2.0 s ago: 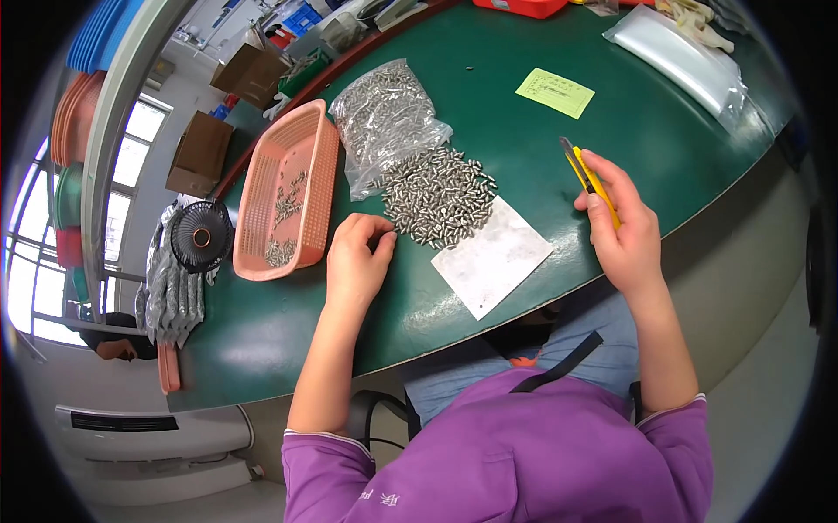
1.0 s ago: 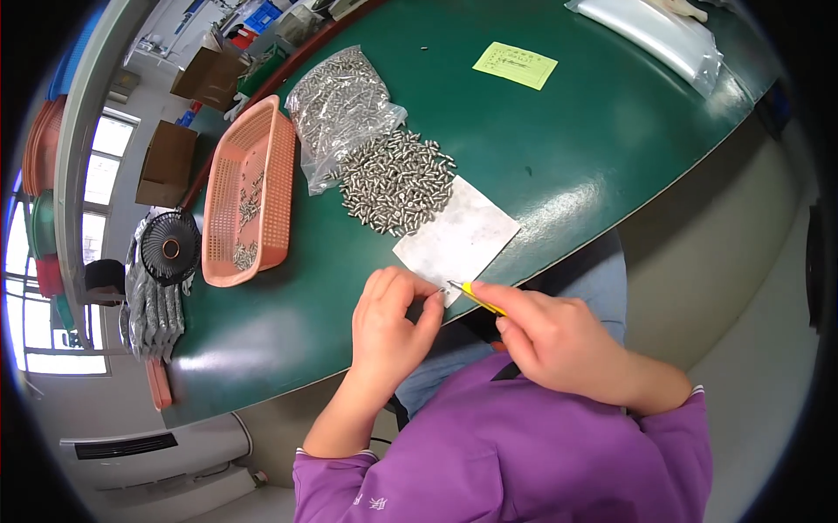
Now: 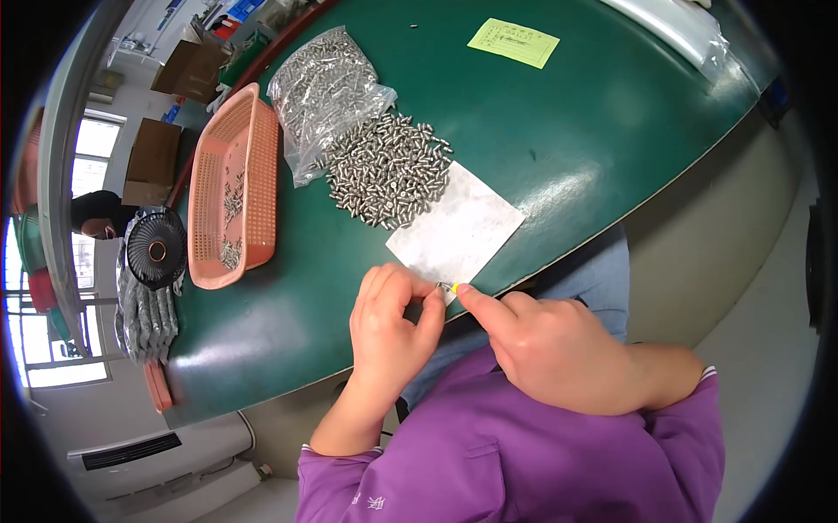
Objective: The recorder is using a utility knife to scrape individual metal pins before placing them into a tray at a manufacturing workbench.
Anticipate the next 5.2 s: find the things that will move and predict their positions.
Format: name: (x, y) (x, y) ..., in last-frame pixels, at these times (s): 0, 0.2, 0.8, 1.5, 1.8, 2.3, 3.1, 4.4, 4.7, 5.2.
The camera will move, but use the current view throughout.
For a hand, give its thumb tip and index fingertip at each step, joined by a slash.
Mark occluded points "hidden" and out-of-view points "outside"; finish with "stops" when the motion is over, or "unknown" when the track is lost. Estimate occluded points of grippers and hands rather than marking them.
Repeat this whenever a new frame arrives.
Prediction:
yellow utility knife: (460, 292) (477, 291) (562, 129) (561, 128) (572, 135) (464, 291) (457, 288) (552, 143) (554, 143) (473, 292)
small metal pin: (440, 286) (426, 288) (320, 270) hidden hidden hidden hidden hidden hidden hidden
small metal pin: hidden hidden hidden (343, 210) (363, 240) (438, 285) (436, 283) hidden hidden hidden
small metal pin: hidden hidden hidden hidden hidden hidden hidden (357, 215) (353, 218) (435, 281)
left hand: (432, 293)/(423, 299) (426, 293)/(418, 296) (319, 274)/(306, 273) (337, 216)/(331, 209) (359, 244)/(353, 244) (428, 291)/(419, 291) (427, 289)/(419, 289) (355, 219)/(347, 214) (350, 223)/(344, 223) (428, 288)/(423, 285)
right hand: (510, 336)/(474, 291) (503, 317)/(479, 277) (566, 145)/(553, 103) (565, 144)/(552, 101) (573, 162)/(563, 115) (501, 326)/(473, 290) (498, 327)/(470, 286) (556, 158)/(541, 117) (558, 159)/(544, 114) (499, 318)/(481, 285)

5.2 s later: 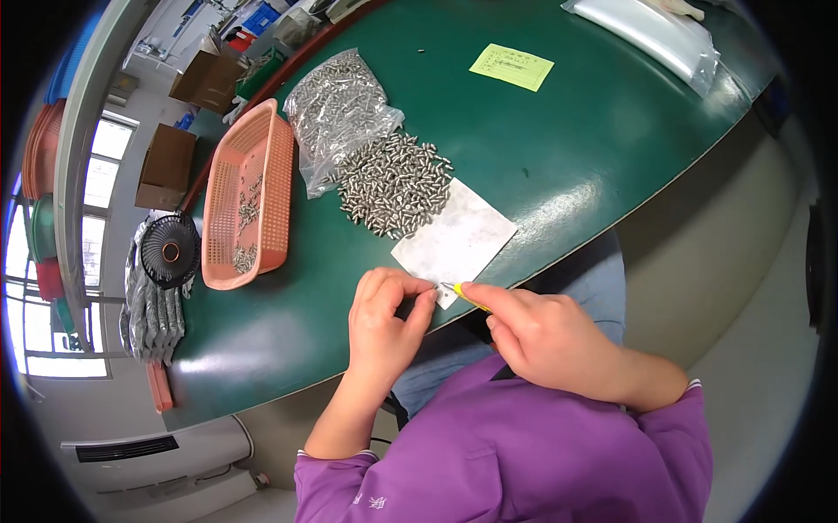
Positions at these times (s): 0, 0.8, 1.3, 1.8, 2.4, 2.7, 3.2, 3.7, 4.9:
yellow utility knife: (470, 297) (462, 294) (557, 155) (557, 155) (560, 161) (477, 293) (457, 298) (453, 297) (564, 125)
small metal pin: (436, 288) (432, 287) (317, 268) hidden hidden hidden hidden hidden hidden
small metal pin: hidden hidden hidden hidden (371, 245) (430, 284) (432, 291) (434, 291) hidden
left hand: (430, 295)/(424, 291) (429, 292)/(420, 290) (314, 272)/(309, 269) (342, 232)/(337, 221) (367, 249)/(364, 244) (423, 293)/(420, 283) (424, 298)/(420, 290) (422, 298)/(417, 293) (316, 240)/(309, 239)
right hand: (494, 322)/(477, 290) (493, 322)/(468, 285) (562, 170)/(550, 133) (560, 170)/(548, 133) (563, 180)/(551, 137) (502, 316)/(481, 280) (491, 333)/(468, 296) (487, 337)/(463, 296) (568, 137)/(556, 104)

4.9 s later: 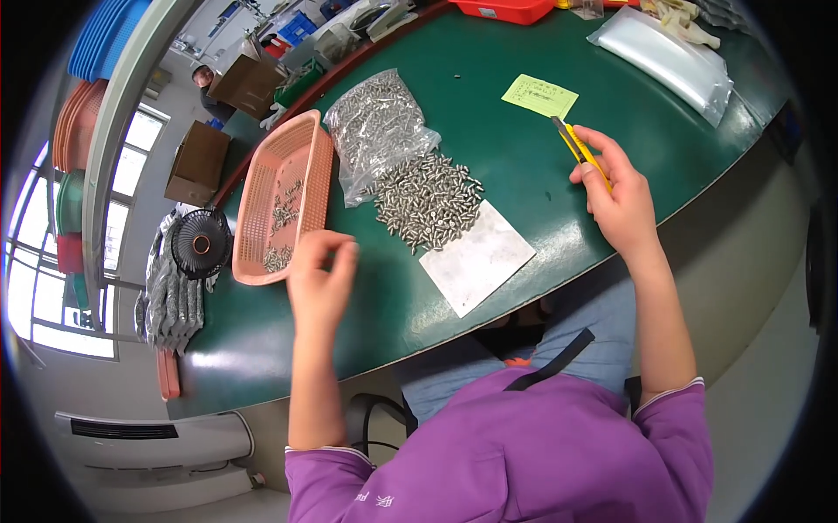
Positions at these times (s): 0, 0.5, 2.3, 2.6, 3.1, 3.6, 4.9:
yellow utility knife: (583, 154) (581, 155) (516, 292) (480, 319) (471, 309) (521, 268) (585, 153)
small metal pin: hidden (414, 251) (450, 299) (455, 309) (452, 303) (418, 297) hidden
left hand: (349, 246)/(343, 245) (409, 257)/(400, 258) (442, 306)/(438, 300) (446, 312)/(438, 310) (444, 307)/(437, 307) (422, 301)/(413, 296) (375, 228)/(370, 222)
right hand: (586, 165)/(576, 134) (584, 168)/(574, 137) (525, 311)/(507, 271) (504, 345)/(486, 310) (501, 340)/(480, 304) (530, 284)/(513, 240) (589, 169)/(582, 135)

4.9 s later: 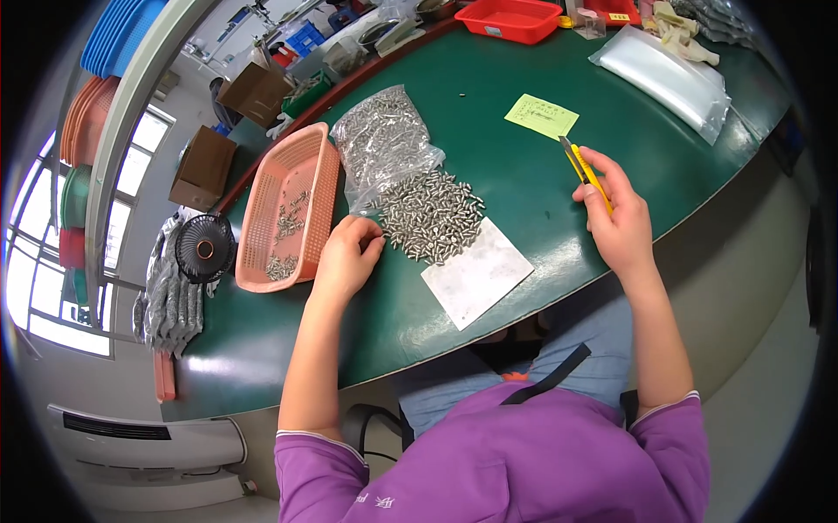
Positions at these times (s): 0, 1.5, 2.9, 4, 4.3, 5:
yellow utility knife: (585, 173) (472, 318) (584, 189) (472, 318) (471, 316) (590, 181)
small metal pin: (384, 235) (456, 315) hidden hidden hidden hidden
small metal pin: hidden hidden (389, 260) (455, 313) (454, 312) (296, 258)
left hand: (379, 241)/(374, 235) (445, 318)/(440, 320) (386, 266)/(380, 263) (446, 319)/(438, 317) (447, 315)/(436, 315) (299, 263)/(296, 257)
right hand: (588, 188)/(583, 155) (503, 353)/(484, 318) (584, 207)/(579, 170) (500, 354)/(483, 316) (502, 347)/(482, 313) (592, 196)/(586, 162)

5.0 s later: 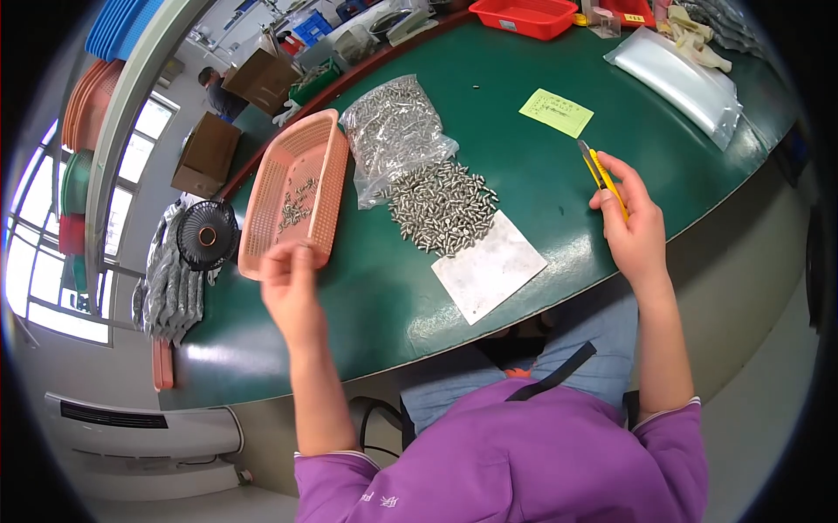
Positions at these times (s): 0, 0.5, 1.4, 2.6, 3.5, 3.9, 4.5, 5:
yellow utility knife: (604, 178) (603, 177) (501, 316) (597, 186) (489, 272) (481, 280) (477, 286) (481, 314)
small metal pin: hidden (406, 241) (464, 309) (435, 304) (466, 307) (460, 313) (461, 320) (461, 345)
left hand: (306, 250)/(302, 244) (402, 245)/(394, 241) (457, 313)/(450, 311) (433, 309)/(425, 305) (464, 312)/(452, 309) (460, 317)/(446, 314) (456, 322)/(441, 321) (463, 345)/(445, 343)
right hand: (606, 193)/(600, 158) (607, 193)/(601, 157) (519, 340)/(508, 308) (595, 210)/(592, 169) (467, 307)/(471, 288) (465, 314)/(463, 300) (466, 327)/(460, 307) (469, 351)/(466, 338)

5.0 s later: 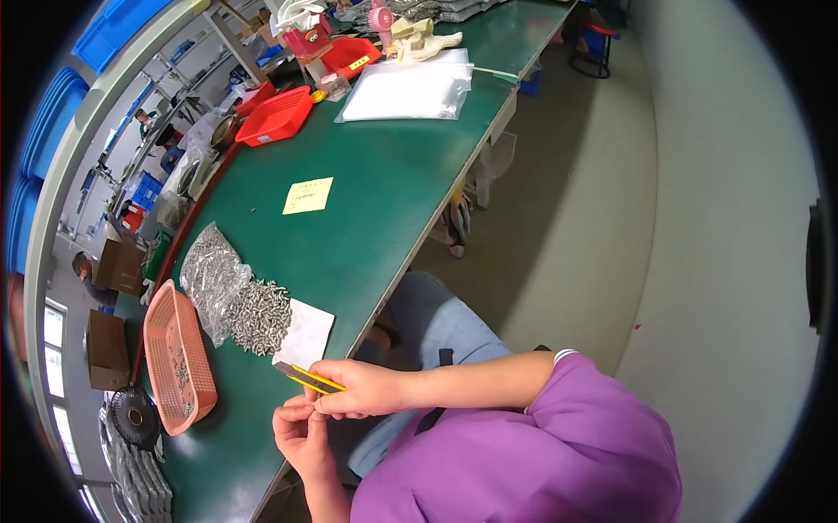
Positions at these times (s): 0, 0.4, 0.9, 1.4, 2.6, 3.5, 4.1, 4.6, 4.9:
yellow utility knife: (310, 379) (318, 378) (317, 388) (353, 355) (324, 388) (331, 373) (330, 264) (329, 264) (332, 362)
small metal pin: (316, 408) (325, 408) (324, 416) (293, 389) (317, 395) (302, 394) hidden hidden hidden
small metal pin: hidden hidden hidden hidden hidden hidden hidden (256, 359) (313, 388)
left hand: (320, 407)/(308, 413) (325, 408)/(314, 414) (322, 414)/(311, 421) (293, 394)/(285, 394) (315, 402)/(306, 398) (302, 400)/(293, 397) (242, 373)/(233, 365) (255, 364)/(250, 365) (310, 395)/(302, 392)
right hand: (317, 409)/(314, 401) (327, 410)/(321, 401) (330, 418)/(320, 411) (364, 370)/(342, 340) (357, 408)/(322, 382) (346, 379)/(315, 358) (340, 274)/(319, 250) (338, 275)/(317, 250) (350, 366)/(317, 343)

